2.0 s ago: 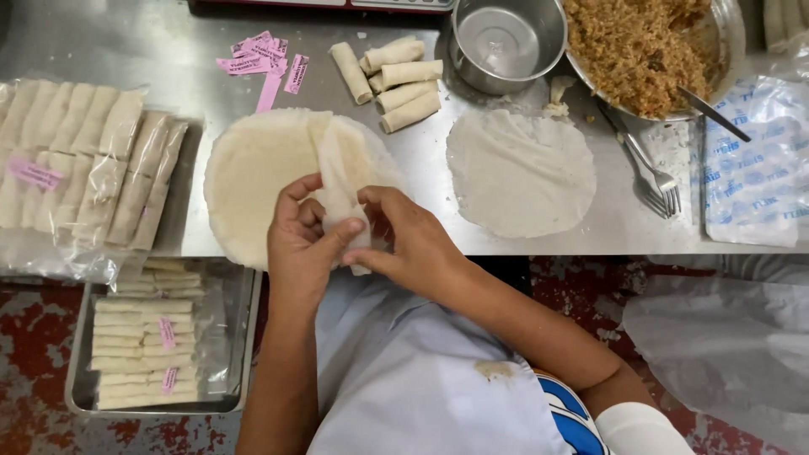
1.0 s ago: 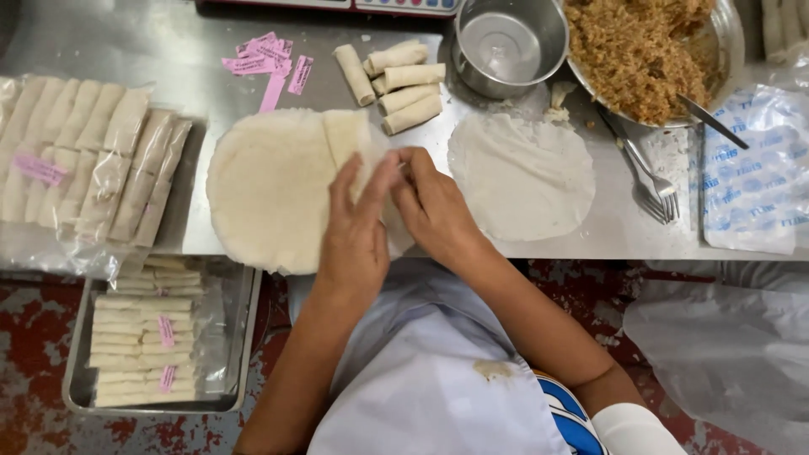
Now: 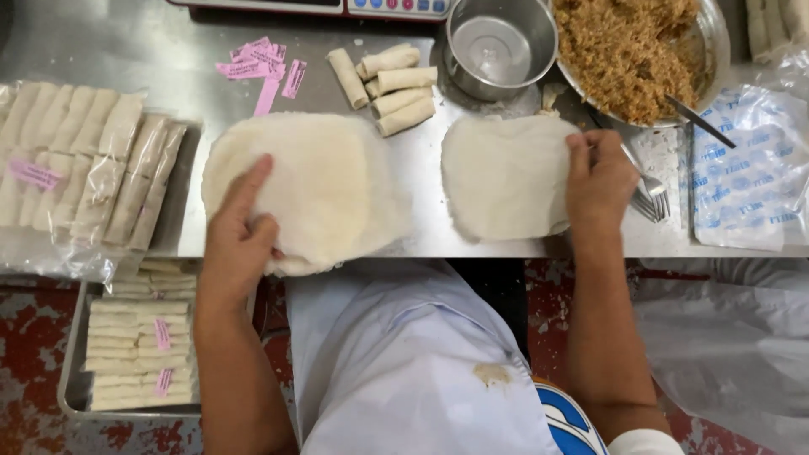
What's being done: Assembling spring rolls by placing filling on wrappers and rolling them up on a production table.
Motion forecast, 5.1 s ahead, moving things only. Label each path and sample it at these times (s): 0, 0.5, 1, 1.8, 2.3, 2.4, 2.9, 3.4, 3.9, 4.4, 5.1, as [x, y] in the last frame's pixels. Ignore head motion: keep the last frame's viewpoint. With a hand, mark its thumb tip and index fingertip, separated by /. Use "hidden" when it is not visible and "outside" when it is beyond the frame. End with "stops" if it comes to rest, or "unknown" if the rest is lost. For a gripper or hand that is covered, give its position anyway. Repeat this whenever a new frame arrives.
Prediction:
thin round spring roll wrapper: hidden hidden hidden hidden hidden hidden [378, 198] [437, 179] [344, 126] [516, 184] [518, 174]
thin round spring roll wrapper: [508, 177] [492, 187] [492, 187] [492, 187] [492, 187] [492, 187] [492, 187] [492, 187] [492, 187] [371, 188] [285, 189]
small bunch of spring roll wrappers: [329, 196] [329, 196] [333, 200] [346, 199] [347, 203] [350, 212] [354, 225] [303, 216] [284, 205] [268, 198] hidden
left hand: [264, 223]/[264, 158] [283, 223]/[229, 177] [319, 207]/[304, 189] [299, 220]/[327, 210] [319, 216]/[303, 186] [325, 200]/[322, 205] [300, 176]/[316, 180] [255, 175]/[266, 182] [217, 171]/[187, 144] [395, 191]/[407, 179] [227, 176]/[267, 148]
right hand: [568, 138]/[578, 145] [393, 215]/[395, 195] [357, 213]/[348, 198] [377, 212]/[371, 186] [361, 191]/[355, 179] [357, 196]/[348, 189] [410, 144]/[413, 146] [518, 111]/[526, 113] [324, 205]/[316, 121] [499, 226]/[493, 219] [481, 210]/[475, 217]

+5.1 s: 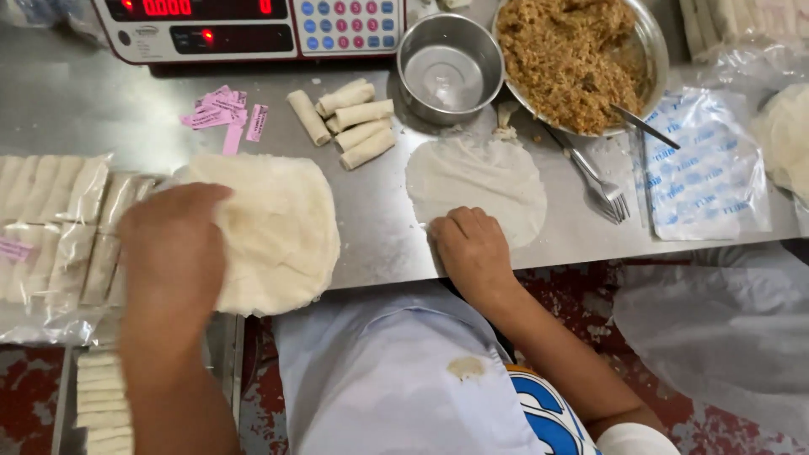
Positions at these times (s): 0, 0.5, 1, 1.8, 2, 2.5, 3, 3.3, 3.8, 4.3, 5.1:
metal fork: [640, 123] [640, 123] [640, 123] [640, 123] [640, 123] [640, 123] [637, 121] [670, 88] [646, 61] [659, 48] [489, 239]
thin round spring roll wrapper: [477, 190] [499, 218] [449, 196] [445, 207] stops
left hand: [190, 224]/[228, 192] [443, 173]/[446, 171] [401, 235]/[412, 238] [423, 216]/[399, 173] [419, 216]/[406, 175] [453, 205]/[441, 159] [515, 226]/[510, 177] [513, 237]/[509, 168] [459, 274]/[474, 243] [449, 268]/[450, 267] [467, 263]/[487, 251]
right hand: [446, 227]/[441, 234] [541, 174]/[545, 156] [492, 245]/[481, 245] [430, 107]/[432, 95] [414, 195]/[407, 159] [465, 210]/[477, 165] [616, 128]/[630, 113] [695, 104]/[684, 105] [641, 87]/[645, 75] [676, 56]/[674, 62] [512, 245]/[485, 240]

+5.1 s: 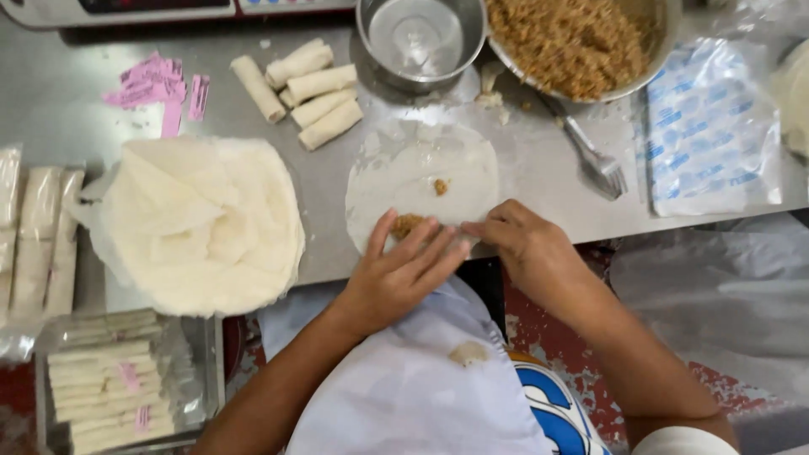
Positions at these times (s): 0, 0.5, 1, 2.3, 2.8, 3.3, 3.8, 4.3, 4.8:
metal fork: [470, 231] [476, 226] [623, 52] [634, 80] stops
thin round spring roll wrapper: [422, 187] [422, 187] [422, 187] [421, 179] [421, 178] [423, 177] [420, 172] [402, 173] [421, 172]
left hand: [445, 261]/[467, 247] [424, 253]/[411, 219] [424, 254]/[402, 210] [431, 217]/[439, 187] [416, 233]/[423, 195] [379, 199]/[382, 171] [435, 205]/[442, 192] [356, 212]/[346, 200] [431, 211]/[434, 193]
right hand: [496, 235]/[467, 230] [533, 223]/[488, 217] [629, 47]/[648, 32] [437, 223]/[443, 184] [443, 228]/[444, 202] [465, 192]/[468, 190] [475, 185]/[486, 187] [440, 204]/[426, 184] [456, 207]/[441, 164]

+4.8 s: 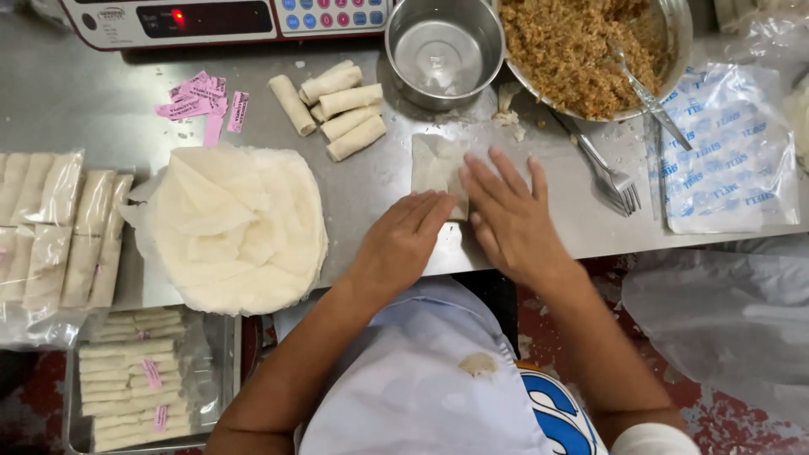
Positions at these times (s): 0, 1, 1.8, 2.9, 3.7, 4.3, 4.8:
thin round spring roll wrapper: [441, 179] [439, 179] [439, 171] [454, 144] [362, 121] [339, 124] [339, 124]
thin round spring roll wrapper: [227, 215] [227, 215] [227, 215] [227, 215] [227, 215] [239, 217] [417, 177]
left hand: [450, 216]/[453, 199] [429, 208]/[429, 206] [425, 188]/[433, 188] [436, 147]/[438, 152] [373, 133]/[372, 120] [226, 211]/[220, 203] [397, 175]/[372, 147]
right hand: [474, 213]/[460, 172] [455, 212]/[458, 203] [457, 184]/[459, 179] [467, 138]/[464, 142] [458, 190]/[457, 159] [453, 177]/[450, 160] [461, 156]/[479, 139]

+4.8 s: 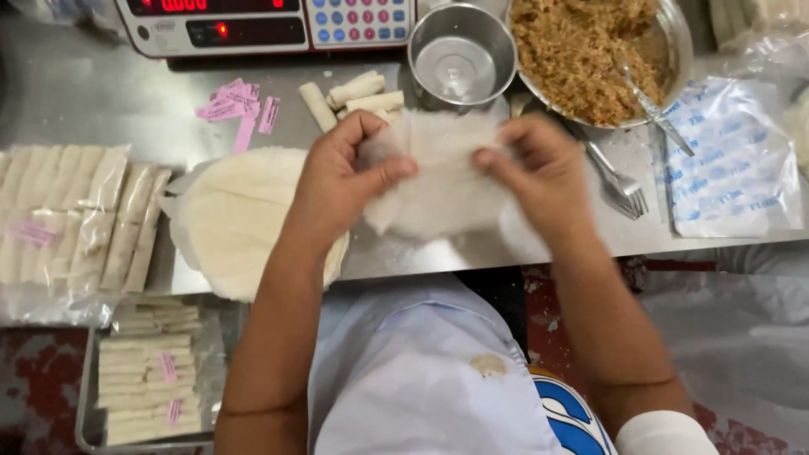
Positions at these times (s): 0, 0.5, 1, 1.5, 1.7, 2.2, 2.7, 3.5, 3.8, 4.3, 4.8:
metal fork: [650, 107] [650, 107] [650, 107] [650, 107] [650, 107] [650, 107] [650, 107] [666, 87] [743, 36] [704, 73] [688, 64]
thin round spring roll wrapper: [436, 174] [440, 197] [494, 245] [482, 216] [469, 256] [468, 204] stops
left hand: [419, 169]/[397, 145] [419, 173]/[421, 99] [439, 233]/[436, 222] [474, 205]/[486, 195] [474, 222]/[491, 213] [429, 215]/[426, 182] [441, 196]/[451, 151] [470, 258]/[483, 250] [463, 256]/[476, 229] [469, 254]/[476, 238] [471, 250]/[462, 194]
right hand: [478, 155]/[495, 140] [538, 144]/[546, 119] [542, 215]/[540, 213] [510, 180]/[523, 134] [507, 228]/[510, 218] [433, 109]/[456, 99] [469, 185]/[478, 150] [671, 99]/[669, 83] [766, 44]/[753, 42] [714, 60]/[692, 70] [709, 76]/[695, 62]

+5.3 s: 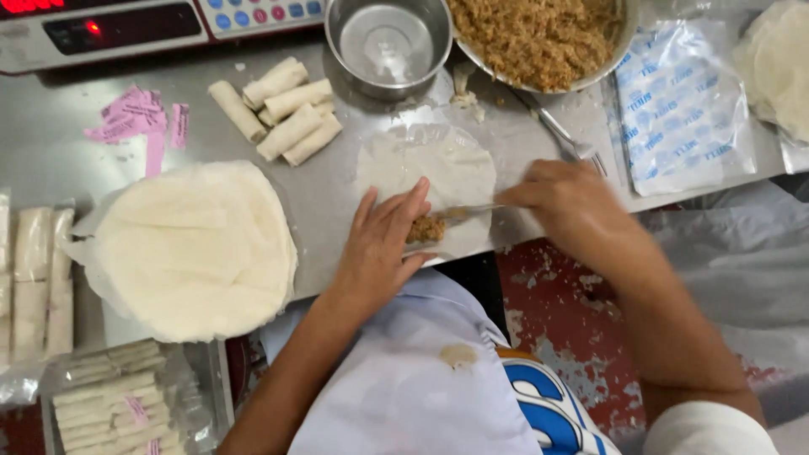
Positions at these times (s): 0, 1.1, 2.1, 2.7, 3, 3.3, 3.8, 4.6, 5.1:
metal fork: [493, 207] [629, 51] stops
thin round spring roll wrapper: [425, 190] [425, 162] [424, 171] [422, 165] [429, 167] [427, 168] stops
left hand: [434, 256]/[421, 181] [420, 189]/[425, 161] [372, 212]/[367, 199] [414, 195]/[423, 190] [423, 199]/[431, 191] [434, 207]/[435, 191] [435, 210]/[443, 189] [417, 204]/[420, 184] [416, 183]/[415, 185]
right hand: [523, 195]/[498, 202] [435, 209]/[434, 166] [484, 191]/[489, 175] [432, 209]/[433, 191] [430, 205]/[430, 202] [465, 173]/[442, 156] [432, 169]/[406, 137] [436, 197]/[442, 190] [437, 177]/[441, 169]

